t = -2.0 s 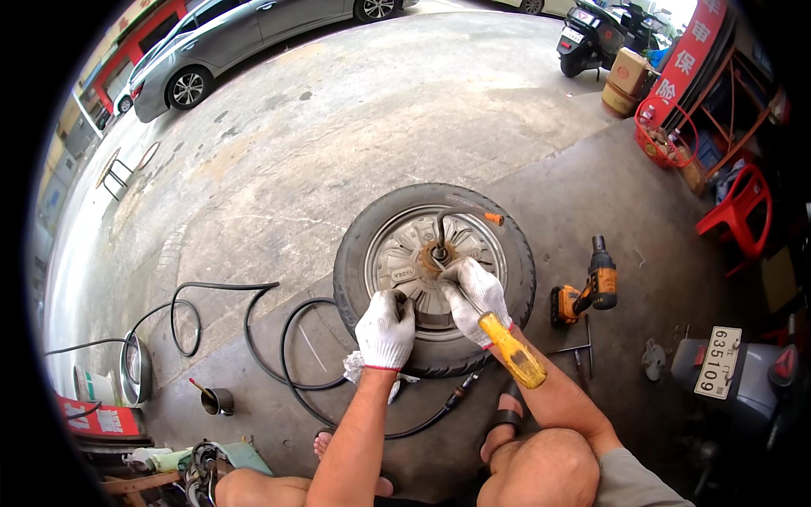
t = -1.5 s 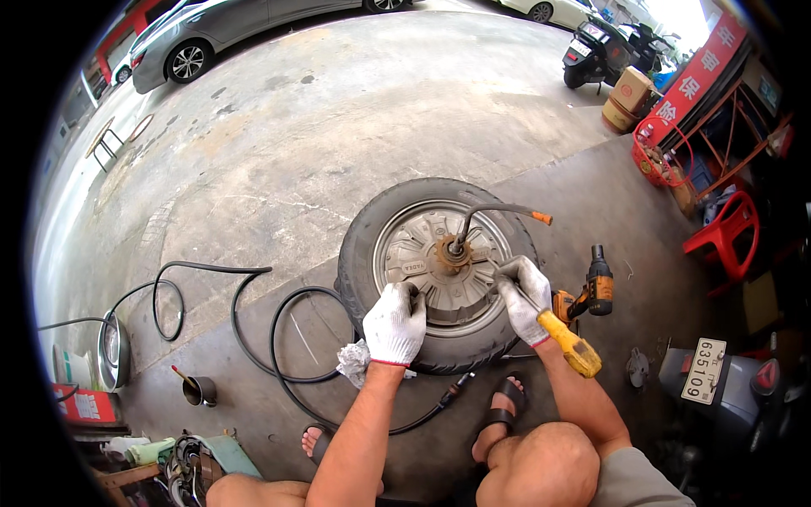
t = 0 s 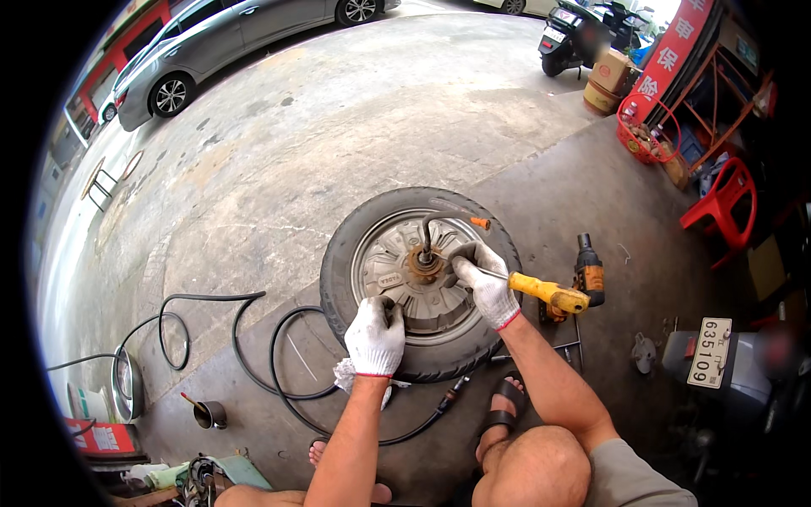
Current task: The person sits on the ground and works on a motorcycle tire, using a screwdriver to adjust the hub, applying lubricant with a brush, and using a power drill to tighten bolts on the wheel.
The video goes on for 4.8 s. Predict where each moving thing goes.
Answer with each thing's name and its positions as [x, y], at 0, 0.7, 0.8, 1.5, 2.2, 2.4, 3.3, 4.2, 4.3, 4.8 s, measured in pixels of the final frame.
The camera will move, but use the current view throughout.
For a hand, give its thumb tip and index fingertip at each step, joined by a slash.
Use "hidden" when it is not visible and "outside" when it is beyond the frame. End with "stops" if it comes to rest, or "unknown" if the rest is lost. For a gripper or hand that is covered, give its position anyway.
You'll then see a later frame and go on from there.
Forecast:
yellow-handled screwdriver: [530, 286] [492, 176] [487, 174] [438, 157] [571, 244] [549, 334] [557, 367] stops
air blow gun with black hose: [454, 393] [454, 393] [454, 393] [454, 393] [454, 393] [454, 393] [451, 378] [510, 309] [487, 295] [430, 268]
left hand: [397, 307]/[389, 305] [404, 310]/[395, 306] [404, 310]/[395, 306] [407, 308]/[398, 304] [400, 307]/[391, 304] [395, 302]/[388, 301] [439, 423]/[427, 415] [467, 397]/[465, 382] [435, 349]/[433, 335] [404, 299]/[380, 266]
right hand: [457, 260]/[452, 257] [451, 214]/[444, 220] [448, 213]/[442, 219] [421, 212]/[427, 224] [512, 278]/[506, 284] [542, 368]/[544, 368] [497, 385]/[505, 375] [515, 326]/[508, 318] [493, 311]/[491, 304] [449, 290]/[449, 276]

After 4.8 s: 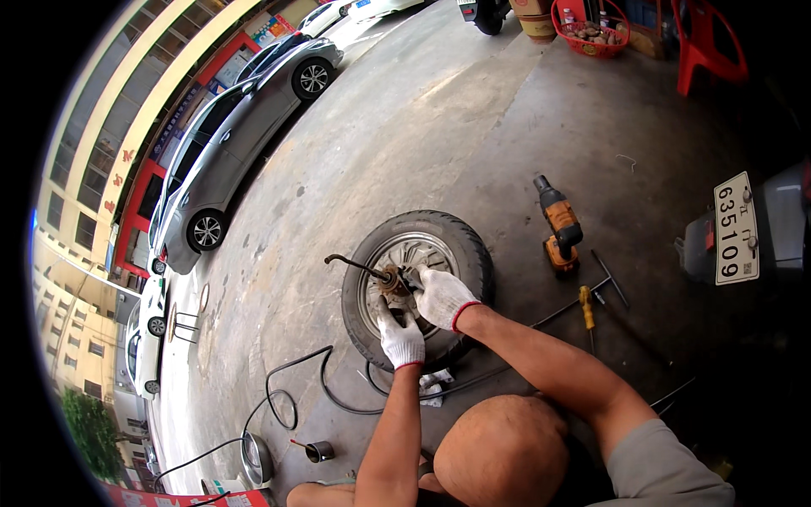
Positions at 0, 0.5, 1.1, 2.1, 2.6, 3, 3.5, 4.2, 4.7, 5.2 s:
air blow gun with black hose: [411, 279] [404, 272] [412, 267] [401, 267] [414, 281] [419, 267] [403, 277] [510, 308] [494, 366] [494, 366]
left hand: [405, 310]/[375, 294] [409, 312]/[377, 294] [406, 313]/[381, 296] [387, 283]/[383, 275] [394, 298]/[389, 293] [405, 329]/[399, 325] [413, 325]/[408, 321] [413, 328]/[406, 322] [407, 332]/[399, 326] [403, 330]/[398, 324]
right hand: [419, 292]/[421, 280] [411, 286]/[413, 275] [414, 282]/[419, 275] [404, 282]/[406, 272] [417, 289]/[422, 277] [417, 279]/[427, 260] [418, 283]/[419, 257] [535, 272]/[530, 278] [525, 351]/[526, 347] [641, 313]/[643, 311]

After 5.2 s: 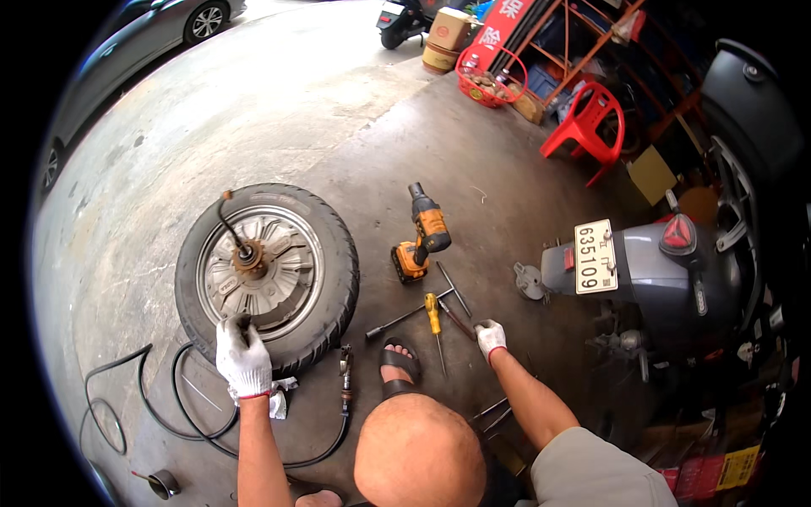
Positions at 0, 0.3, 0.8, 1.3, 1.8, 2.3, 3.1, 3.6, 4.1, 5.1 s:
yellow-handled screwdriver: [435, 321] [435, 321] [451, 281] [404, 273] [375, 266] [375, 267] [379, 275] stops
left hand: [248, 327]/[243, 318] [244, 328]/[240, 319] [255, 317]/[253, 312] [308, 313]/[308, 307] [270, 274]/[278, 265] [265, 274]/[274, 264] [278, 275]/[287, 260] stops
right hand: [476, 325]/[476, 324] [442, 334]/[449, 333] [419, 322]/[418, 320] [319, 292]/[308, 303] [285, 254]/[280, 253] [284, 252]/[282, 253] [291, 254]/[287, 254] [287, 241]/[281, 239] [283, 258]/[277, 256] [286, 256]/[282, 254]

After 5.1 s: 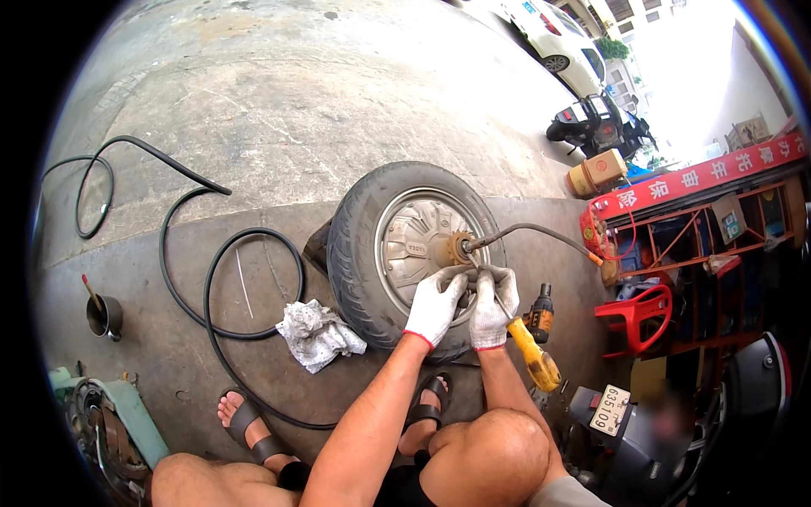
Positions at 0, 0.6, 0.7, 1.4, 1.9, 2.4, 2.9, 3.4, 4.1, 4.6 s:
yellow-handled screwdriver: [523, 338] [524, 334] [526, 332] [526, 337] [525, 342] [525, 342] [522, 339] [521, 339] [523, 335] [583, 314]
right hand: [484, 274]/[483, 270] [483, 267]/[480, 268] [485, 268]/[482, 269] [487, 274]/[483, 272] [488, 276]/[488, 277] [491, 279]/[492, 278] [485, 273]/[486, 273] [480, 274]/[481, 273] [481, 273]/[482, 271] [504, 278]/[501, 268]

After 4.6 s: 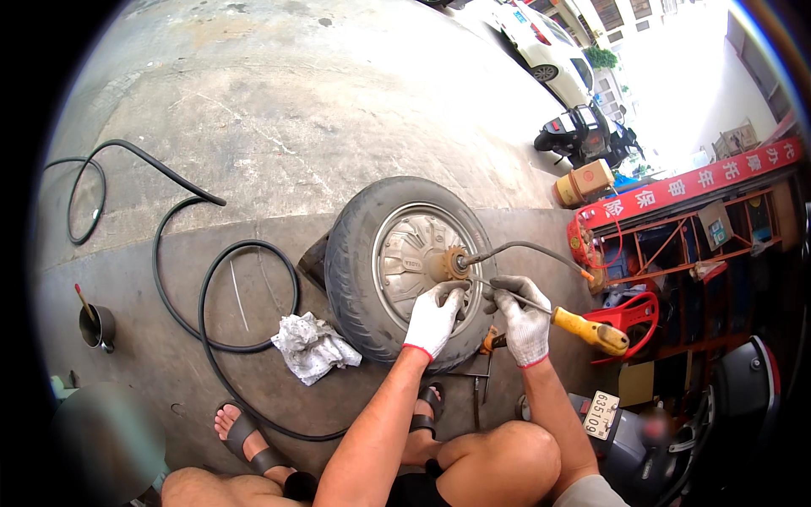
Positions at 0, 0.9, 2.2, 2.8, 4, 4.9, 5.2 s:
yellow-handled screwdriver: [573, 324] [485, 166] [481, 181] [480, 179] [479, 190] [481, 199] [475, 202]
right hand: [496, 292]/[493, 282] [461, 229]/[469, 230] [459, 239]/[459, 235] [460, 236]/[463, 234] [459, 244]/[462, 240] [461, 253]/[462, 250] [462, 254]/[462, 249]

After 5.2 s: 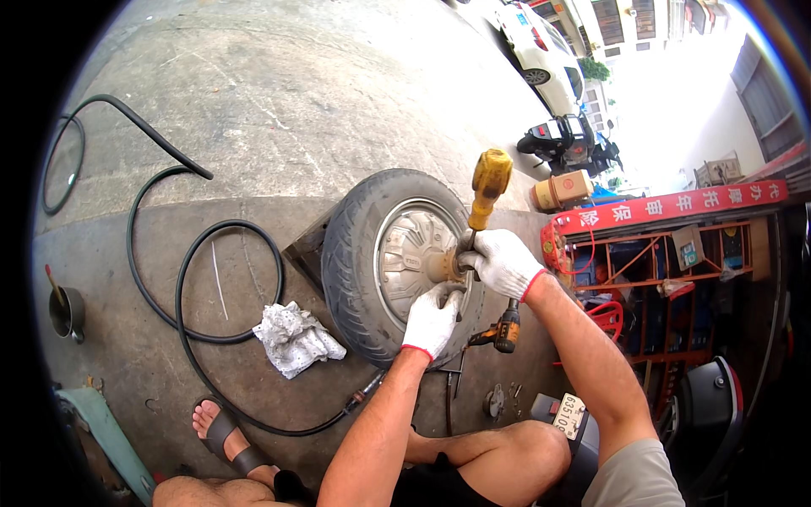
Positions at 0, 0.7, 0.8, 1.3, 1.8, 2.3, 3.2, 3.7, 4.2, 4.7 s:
yellow-handled screwdriver: [483, 207] [488, 209] [490, 210] [596, 241] [550, 308] [475, 285] [461, 238] [459, 223] [486, 318] [413, 399]
left hand: [457, 294]/[460, 290] [457, 295]/[460, 289] [456, 295]/[460, 289] [454, 295]/[457, 289] [443, 295]/[447, 291] [410, 283]/[408, 279] [400, 250]/[397, 232] [405, 250]/[404, 240] [373, 308]/[370, 300] [237, 345]/[233, 332]
right hand: [465, 257]/[463, 252] [464, 258]/[461, 255] [464, 259]/[461, 255] [498, 264]/[497, 257] [501, 293]/[495, 290] [461, 261]/[462, 260] [459, 245]/[457, 245] [456, 238]/[447, 236] [467, 327]/[467, 325] [411, 428]/[412, 426]

